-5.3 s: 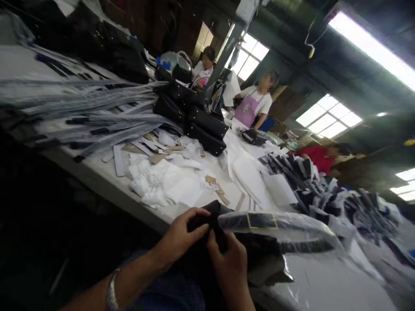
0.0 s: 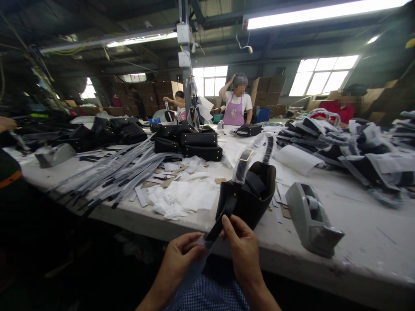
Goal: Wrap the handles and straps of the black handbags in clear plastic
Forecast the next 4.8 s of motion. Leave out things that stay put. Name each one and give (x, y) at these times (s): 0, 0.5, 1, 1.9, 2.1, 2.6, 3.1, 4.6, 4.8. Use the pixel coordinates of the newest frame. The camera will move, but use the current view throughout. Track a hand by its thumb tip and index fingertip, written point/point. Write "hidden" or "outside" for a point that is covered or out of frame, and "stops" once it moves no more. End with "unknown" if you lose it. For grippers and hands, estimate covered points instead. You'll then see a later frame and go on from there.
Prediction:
clear plastic strap sleeve: (196, 261) (198, 267) (214, 247) (220, 224) (221, 224) (224, 220) (219, 232) (223, 214) (224, 214)
left hand: (207, 247)/(205, 237) (206, 247)/(209, 241) (221, 222)/(224, 221) (223, 208)/(224, 208) (224, 212)/(226, 207) (222, 224)/(232, 212) (217, 216)/(220, 218) (226, 218)/(220, 212) (227, 218)/(221, 212)
right hand: (224, 218)/(221, 220) (228, 220)/(226, 222) (231, 217)/(225, 217) (225, 202)/(224, 208) (225, 203)/(225, 210) (226, 204)/(228, 221) (229, 202)/(233, 222) (351, 234)/(337, 232) (328, 247)/(323, 249)

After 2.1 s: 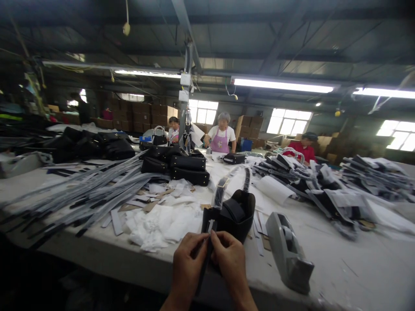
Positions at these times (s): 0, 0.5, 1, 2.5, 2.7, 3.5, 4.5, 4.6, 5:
black handbag with wrapped handle: (231, 220) (232, 221) (231, 221) (229, 230) (230, 229) (231, 229) (231, 228) stops
clear plastic strap sleeve: (205, 255) (208, 250) (202, 264) (207, 244) (208, 244) (207, 249) (212, 255) stops
left hand: (208, 240)/(210, 235) (206, 255)/(216, 241) (202, 246)/(204, 248) (210, 247)/(204, 241) (211, 248)/(205, 241) (212, 250)/(213, 247) (214, 248)/(213, 266) (214, 248)/(212, 270) (212, 251)/(209, 274)
right hand: (210, 231)/(209, 239) (210, 231)/(211, 252) (214, 230)/(216, 253) (316, 263)/(307, 263) (302, 280)/(299, 283) (213, 239)/(215, 259) (215, 249)/(212, 252) (215, 250)/(211, 251) (211, 253)/(207, 256)

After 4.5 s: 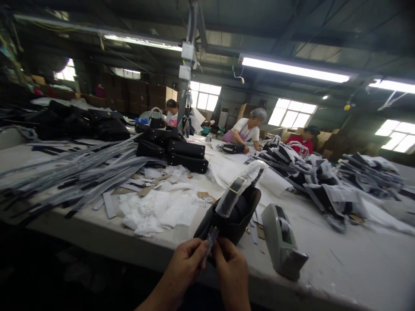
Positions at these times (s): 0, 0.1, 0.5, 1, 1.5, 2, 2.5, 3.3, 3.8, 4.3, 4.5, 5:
black handbag with wrapped handle: (230, 219) (230, 218) (230, 216) (231, 220) (227, 226) (233, 203) (232, 221) (242, 217) stops
clear plastic strap sleeve: (209, 245) (208, 245) (208, 247) (204, 256) (212, 270) (187, 198) hidden hidden hidden hidden hidden hidden
clear plastic strap sleeve: hidden hidden hidden hidden hidden hidden hidden (176, 214) (179, 213) (194, 241) (195, 243) (168, 257)
left hand: (212, 239)/(209, 256) (211, 239)/(208, 259) (210, 242)/(205, 264) (210, 242)/(207, 259) (218, 252)/(220, 270) (190, 208)/(184, 188) (201, 240)/(203, 253) (174, 211)/(173, 205) (176, 203)/(175, 198) (192, 239)/(195, 230) (204, 224)/(204, 220) (182, 244)/(178, 244)
right hand: (212, 240)/(208, 241) (212, 239)/(207, 240) (207, 242)/(203, 244) (214, 230)/(201, 237) (261, 149)/(251, 154) (256, 107)/(267, 124) (279, 170)/(274, 171) (212, 230)/(203, 240) (210, 227)/(200, 229) (209, 229)/(202, 237) (207, 228)/(203, 241) (214, 225)/(209, 230)

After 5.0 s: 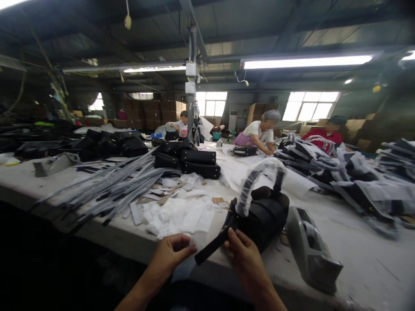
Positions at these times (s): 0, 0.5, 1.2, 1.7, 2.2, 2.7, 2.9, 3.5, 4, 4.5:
clear plastic strap sleeve: (188, 259) (183, 273) (208, 259) (220, 243) (223, 237) (225, 230) (225, 230) (223, 240) (227, 234) (224, 233)
left hand: (199, 246)/(196, 247) (197, 252)/(195, 249) (223, 227)/(223, 231) (227, 214)/(228, 214) (224, 227)/(226, 225) (222, 235)/(231, 229) (223, 240)/(230, 231) (228, 232)/(228, 236) (231, 237)/(227, 236) (229, 237)/(225, 235)
right hand: (228, 228)/(224, 233) (225, 227)/(223, 230) (232, 227)/(225, 239) (230, 221)/(227, 236) (231, 217)/(228, 233) (233, 217)/(227, 232) (227, 221)/(227, 240) (230, 220)/(231, 243) (324, 242)/(321, 245) (345, 250)/(333, 253)

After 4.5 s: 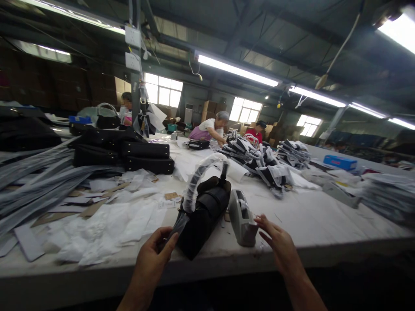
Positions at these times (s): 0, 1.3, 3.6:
right hand: (261, 215)/(255, 219) (182, 233)/(180, 246) (221, 128)/(215, 139)

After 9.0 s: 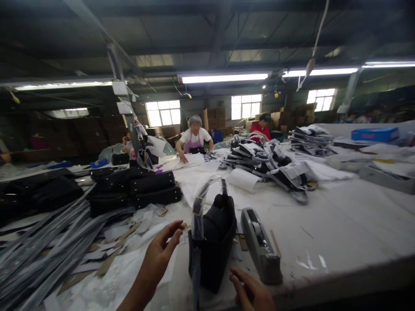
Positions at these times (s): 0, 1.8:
left hand: (182, 230)/(183, 223) (171, 209)/(170, 206)

